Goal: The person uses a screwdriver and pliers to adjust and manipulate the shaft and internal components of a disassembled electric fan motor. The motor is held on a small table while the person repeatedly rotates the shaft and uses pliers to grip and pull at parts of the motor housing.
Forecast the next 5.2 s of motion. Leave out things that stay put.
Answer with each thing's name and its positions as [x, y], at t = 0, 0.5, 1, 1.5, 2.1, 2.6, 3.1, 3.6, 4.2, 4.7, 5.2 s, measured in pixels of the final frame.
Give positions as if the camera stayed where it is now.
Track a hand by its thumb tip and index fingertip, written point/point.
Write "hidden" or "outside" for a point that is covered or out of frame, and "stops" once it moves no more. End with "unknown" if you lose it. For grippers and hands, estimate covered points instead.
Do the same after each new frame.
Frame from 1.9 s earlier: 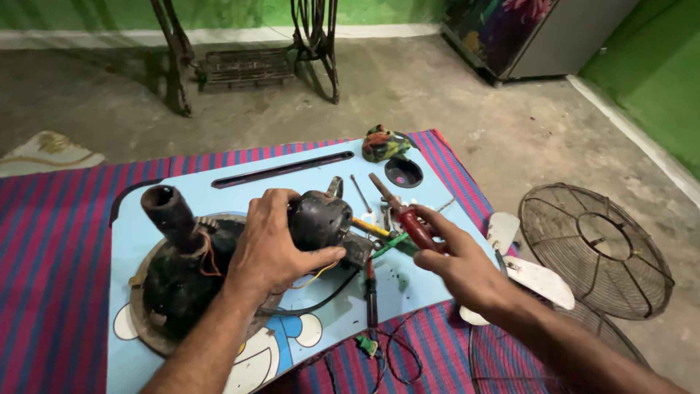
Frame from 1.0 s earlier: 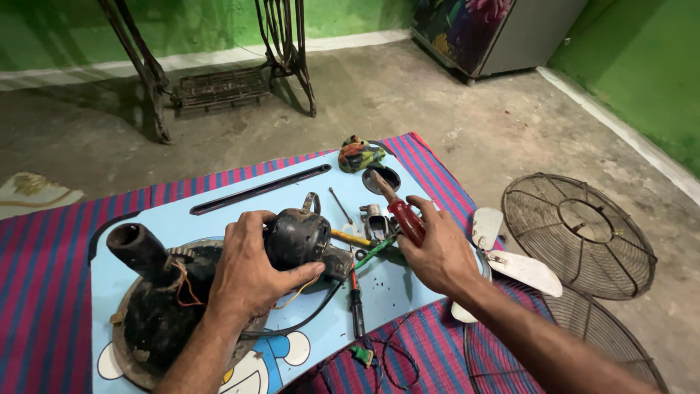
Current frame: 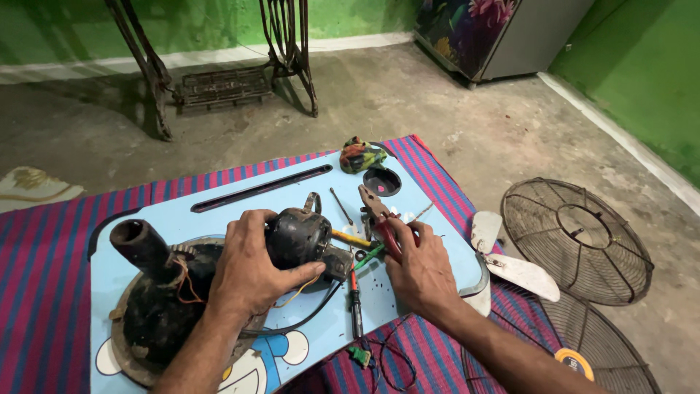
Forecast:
right hand: [389, 261]/[393, 217] [386, 262]/[394, 219] [385, 264]/[393, 221] [385, 266]/[389, 217] [386, 266]/[390, 218] [385, 266]/[390, 218] [386, 269]/[390, 219] [386, 269]/[391, 224] [383, 269]/[393, 221] [370, 257]/[383, 214] [329, 237]/[326, 188]

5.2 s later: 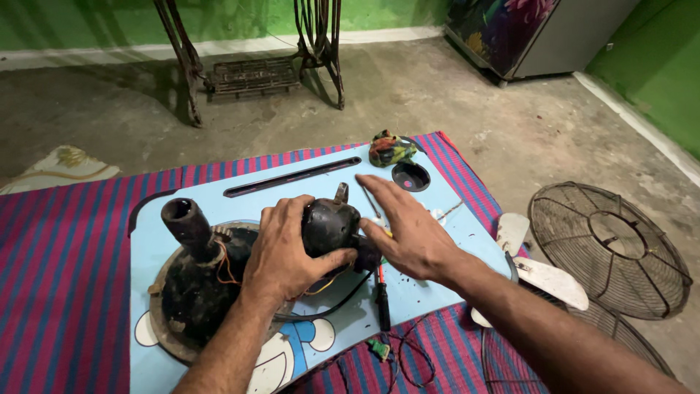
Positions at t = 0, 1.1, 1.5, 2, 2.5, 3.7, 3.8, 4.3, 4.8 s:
black fan motor: [329, 229] [329, 226] [331, 226] [332, 226] [337, 223] [340, 233] [340, 233] [343, 234] [336, 233]
left hand: [351, 259]/[309, 200] [343, 257]/[313, 197] [343, 260]/[309, 198] [339, 258]/[312, 197] [329, 256]/[317, 189] [315, 255]/[350, 193] [314, 254]/[350, 190] [328, 267]/[339, 190] [343, 260]/[315, 179]
right hand: [364, 225]/[363, 176] [334, 244]/[342, 195] [336, 248]/[349, 193] [338, 249]/[358, 185] [365, 251]/[366, 187] [380, 247]/[378, 238] [380, 248]/[378, 236] [379, 248]/[375, 228] [376, 234]/[375, 193]

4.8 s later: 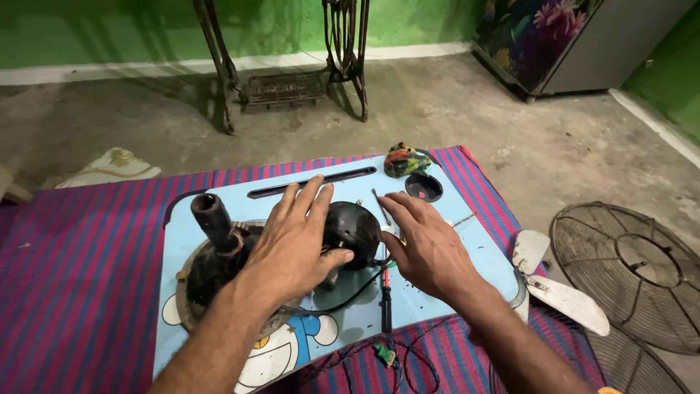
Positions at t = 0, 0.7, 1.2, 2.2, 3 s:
left hand: [349, 260]/[327, 183] [333, 221]/[301, 161] [328, 218]/[295, 159] [326, 224]/[291, 163] [336, 237]/[303, 176]
right hand: [382, 237]/[383, 198] [373, 205]/[385, 151] [362, 200]/[375, 144] [355, 202]/[383, 148] [357, 204]/[389, 149]

